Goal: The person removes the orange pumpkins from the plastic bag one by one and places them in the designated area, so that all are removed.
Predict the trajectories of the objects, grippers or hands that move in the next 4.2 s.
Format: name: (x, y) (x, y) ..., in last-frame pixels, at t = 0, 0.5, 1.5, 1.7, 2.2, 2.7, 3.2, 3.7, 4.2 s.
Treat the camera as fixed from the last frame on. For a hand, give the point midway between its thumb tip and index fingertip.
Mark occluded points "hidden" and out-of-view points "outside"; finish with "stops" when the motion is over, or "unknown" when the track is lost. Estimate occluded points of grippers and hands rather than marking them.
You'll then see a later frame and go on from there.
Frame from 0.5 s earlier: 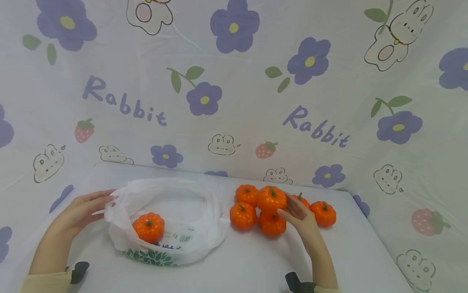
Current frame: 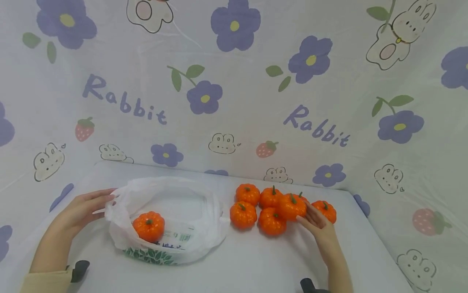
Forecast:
small orange pumpkin: (292, 208) (300, 215) (300, 226) stops
right hand: (301, 202) (309, 208) (307, 214) (306, 211) (298, 199) (275, 191) (250, 190) (220, 197) unknown

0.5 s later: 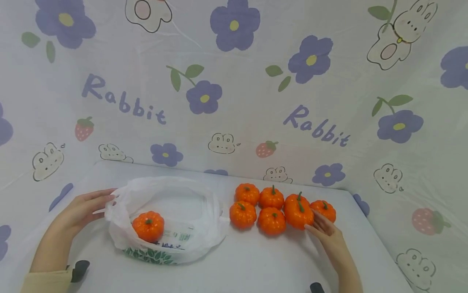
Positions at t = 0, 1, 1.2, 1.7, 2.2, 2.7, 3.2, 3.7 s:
small orange pumpkin: (300, 215) (300, 226) stops
right hand: (308, 208) (307, 214) (306, 211) (298, 199) (275, 191) (249, 190) (220, 197) unknown

